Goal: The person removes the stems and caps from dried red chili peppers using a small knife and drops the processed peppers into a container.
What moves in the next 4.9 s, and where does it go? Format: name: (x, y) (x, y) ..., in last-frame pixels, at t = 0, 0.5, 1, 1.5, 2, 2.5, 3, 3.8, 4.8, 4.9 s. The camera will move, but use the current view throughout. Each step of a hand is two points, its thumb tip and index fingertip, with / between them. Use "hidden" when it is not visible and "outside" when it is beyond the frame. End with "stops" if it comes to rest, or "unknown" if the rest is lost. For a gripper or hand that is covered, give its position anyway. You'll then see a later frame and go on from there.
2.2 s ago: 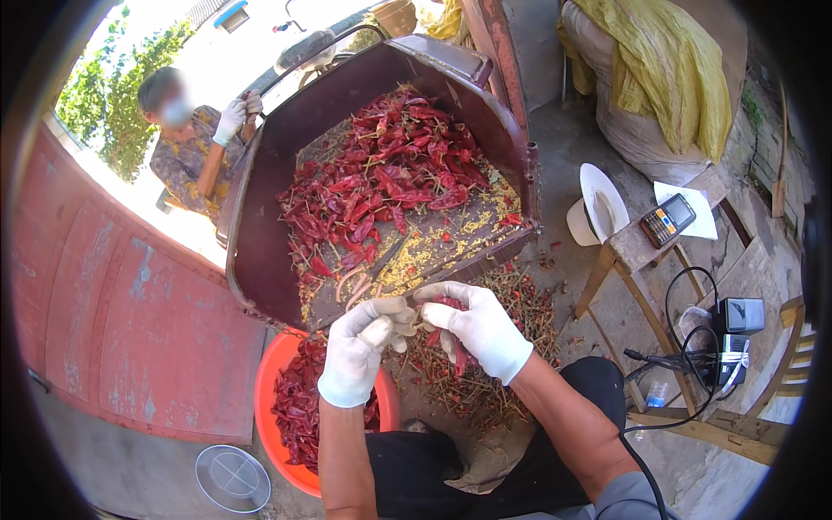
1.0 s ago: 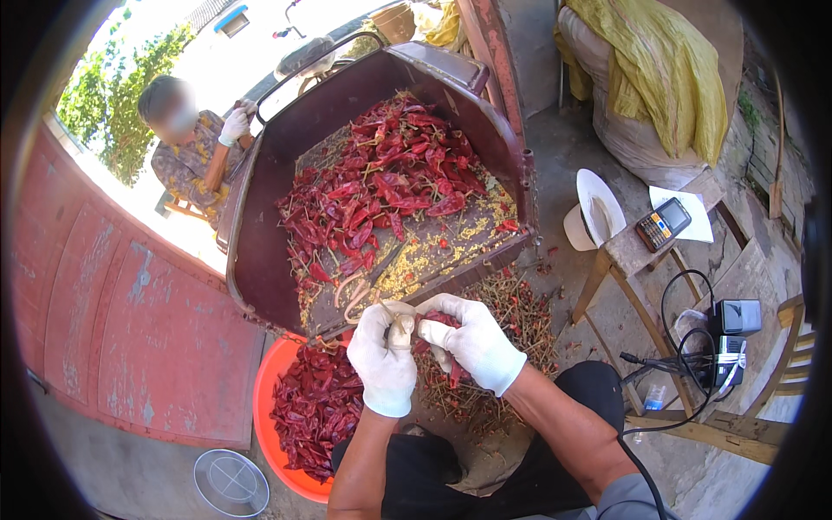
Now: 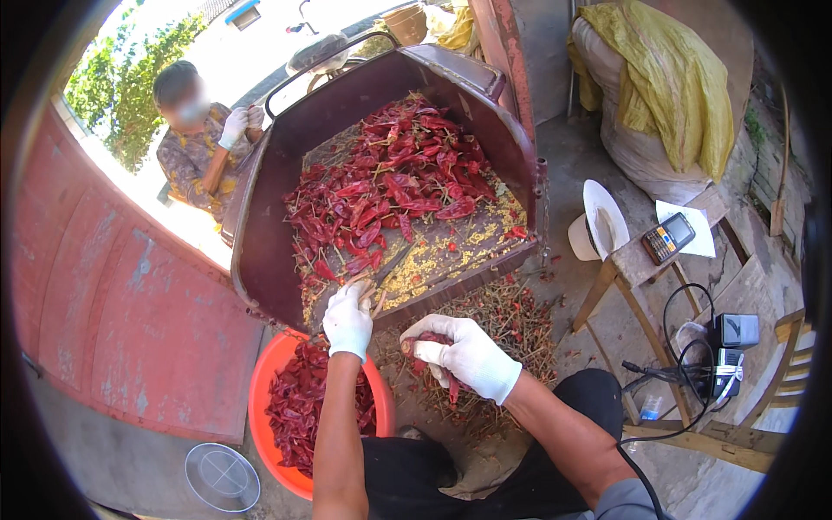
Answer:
scissors with tan loop handles: (378, 278) (375, 289) (366, 291) (425, 323) (425, 325) (426, 324) (400, 311) (398, 274) stops
bunch of dried red chili peppers: (432, 348) (443, 334) (459, 316) (467, 316) (458, 318) (456, 319) (457, 323) (457, 328) (460, 302) (460, 304)
left hand: (366, 301)/(363, 284) (365, 322)/(356, 296) (381, 312)/(373, 282) (427, 335)/(418, 304) (419, 338)/(416, 293) (419, 346)/(413, 297) (410, 316)/(398, 311) (414, 221)/(413, 198) (432, 333)/(431, 315) (429, 334)/(427, 317)
right hand: (415, 347)/(405, 345) (429, 331)/(420, 328) (441, 309)/(437, 304) (445, 311)/(439, 304) (439, 315)/(434, 307) (438, 318)/(436, 309) (442, 306)/(442, 308) (437, 305)/(445, 318) (444, 305)/(450, 296) (443, 306)/(449, 297)

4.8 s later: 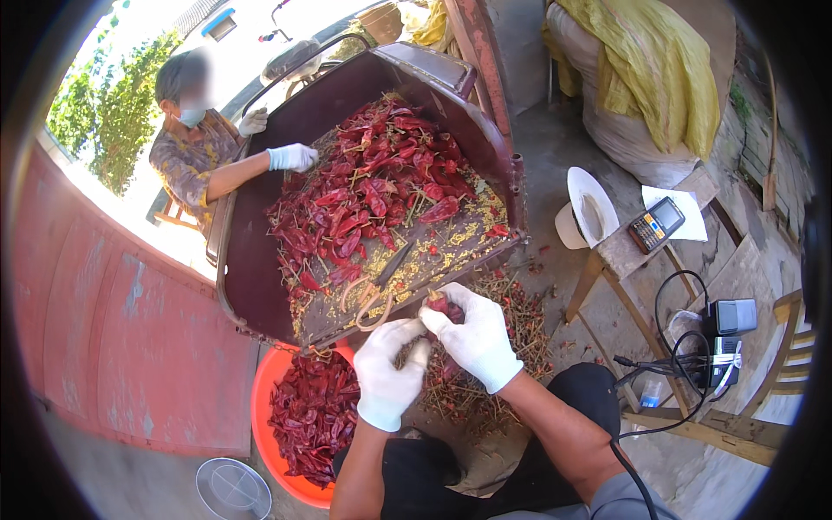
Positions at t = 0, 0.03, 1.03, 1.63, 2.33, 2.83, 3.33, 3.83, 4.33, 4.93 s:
bunch of dried red chili peppers: (442, 308) (442, 310) (407, 357) (427, 326) (433, 303) (422, 328) (396, 380) (409, 352) (410, 322) (413, 323)
left hand: (416, 340)/(414, 323) (413, 342)/(410, 325) (378, 284)/(387, 291) (431, 218)/(422, 210) (415, 320)/(416, 308) (405, 327)/(401, 316) (343, 299)/(359, 302) (337, 285)/(328, 270) (349, 273)/(339, 262) (390, 326)/(385, 317)
right hand: (425, 312)/(432, 302) (425, 314)/(431, 303) (396, 362)/(382, 352) (409, 331)/(409, 323) (421, 305)/(422, 286) (409, 337)/(414, 323) (385, 393)/(378, 371) (396, 364)/(389, 343) (399, 328)/(399, 310) (407, 338)/(406, 293)

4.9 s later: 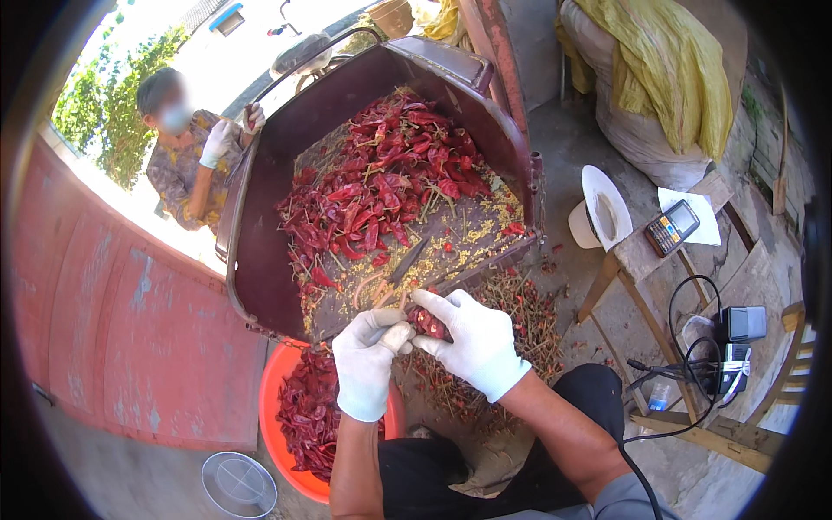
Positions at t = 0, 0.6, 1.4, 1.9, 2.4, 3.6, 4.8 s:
bunch of dried red chili peppers: (428, 324) (430, 331) (416, 354) (437, 326) (431, 345) hidden hidden
left hand: (404, 327)/(399, 317) (403, 336)/(403, 323) (356, 300)/(369, 305) (469, 361)/(422, 304) (441, 359)/(421, 315) (301, 389)/(284, 373) (414, 321)/(408, 311)
right hand: (421, 339)/(422, 293) (413, 348)/(427, 319) (401, 364)/(406, 347) (437, 304)/(427, 303) (427, 315)/(413, 323) (400, 361)/(397, 356) (422, 323)/(420, 308)

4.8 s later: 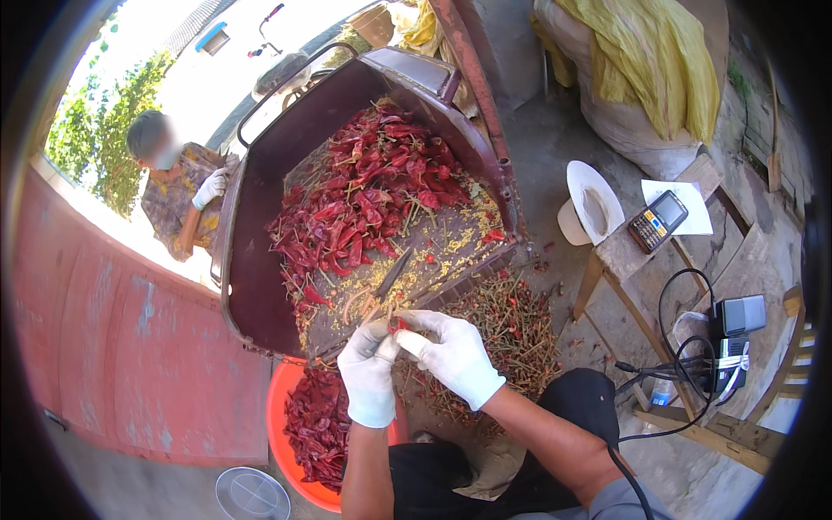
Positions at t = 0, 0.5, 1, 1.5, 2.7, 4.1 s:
left hand: (395, 334)/(389, 325) (397, 345)/(392, 337) (331, 330)/(343, 332) (358, 302)/(358, 296) (399, 344)/(385, 306) (349, 335)/(365, 342)
right hand: (402, 336)/(402, 320) (413, 348)/(406, 331) (409, 333)/(403, 330) (405, 334)/(395, 341) (406, 344)/(397, 306) (417, 314)/(413, 318)

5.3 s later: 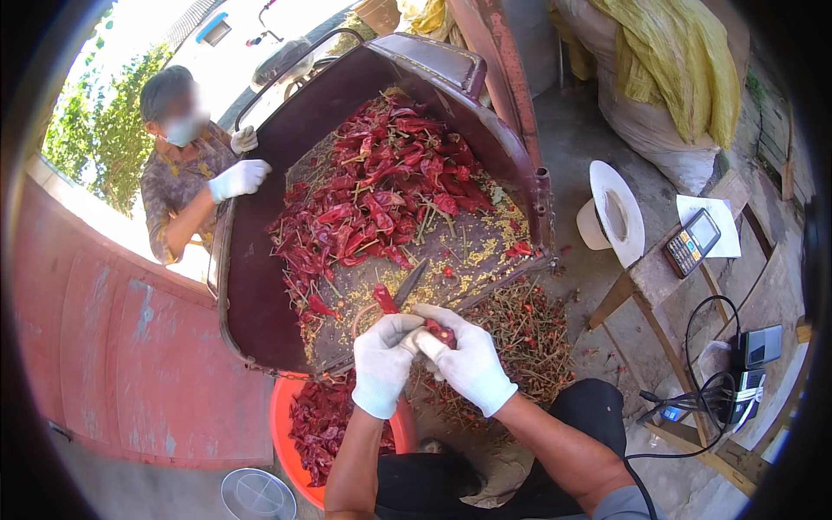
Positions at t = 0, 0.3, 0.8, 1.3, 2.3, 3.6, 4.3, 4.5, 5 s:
scissors with tan loop handles: (399, 298) (399, 298) (399, 298) (399, 298) (399, 298) (399, 298) (383, 311) stops
bunch of dried red chili peppers: (438, 333) (452, 328) (447, 331) (422, 372) (435, 386) (427, 368) (426, 387) stops
left hand: (421, 330)/(419, 320) (355, 294)/(355, 291) (384, 308)/(383, 300) (405, 366)/(404, 352) (404, 380)/(407, 373) (391, 270)/(387, 247) (383, 333)/(388, 307) (368, 326)/(373, 307) (434, 273)/(407, 252)
right hand: (419, 339)/(422, 316) (436, 321)/(436, 327) (429, 333)/(428, 330) (412, 372)/(402, 355) (422, 376)/(415, 363) (408, 375)/(402, 367) (407, 397)/(401, 390) (408, 397)/(401, 390) (415, 391)/(408, 385)

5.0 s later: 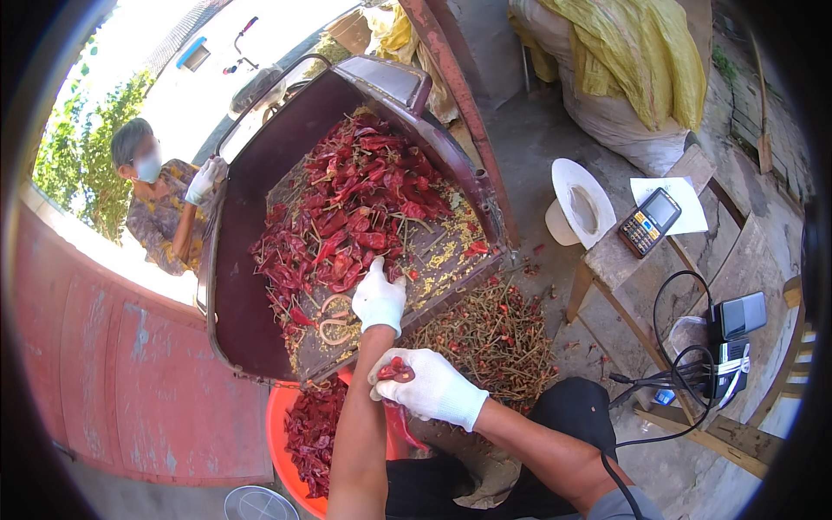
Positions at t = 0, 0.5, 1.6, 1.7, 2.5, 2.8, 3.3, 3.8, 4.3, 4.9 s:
bunch of dried red chili peppers: (397, 383) (419, 351) (412, 379) (413, 380) (411, 390) (416, 382) (420, 379) (415, 382) (414, 374) (418, 357)
left hand: (406, 279)/(380, 261) (375, 338)/(366, 322) (381, 374)/(371, 357) (382, 375)/(372, 358) (373, 375)/(380, 361) (383, 371)/(382, 358) (385, 370)/(383, 366) (374, 368)/(380, 365) (360, 338)/(363, 338) (355, 283)/(348, 277)
right hand: (385, 384)/(379, 379) (404, 348)/(396, 333) (391, 374)/(387, 358) (392, 375)/(387, 360) (393, 383)/(392, 372) (393, 375)/(398, 360) (403, 373)/(403, 363) (400, 364)/(392, 363) (388, 360)/(393, 362) (395, 340)/(398, 344)

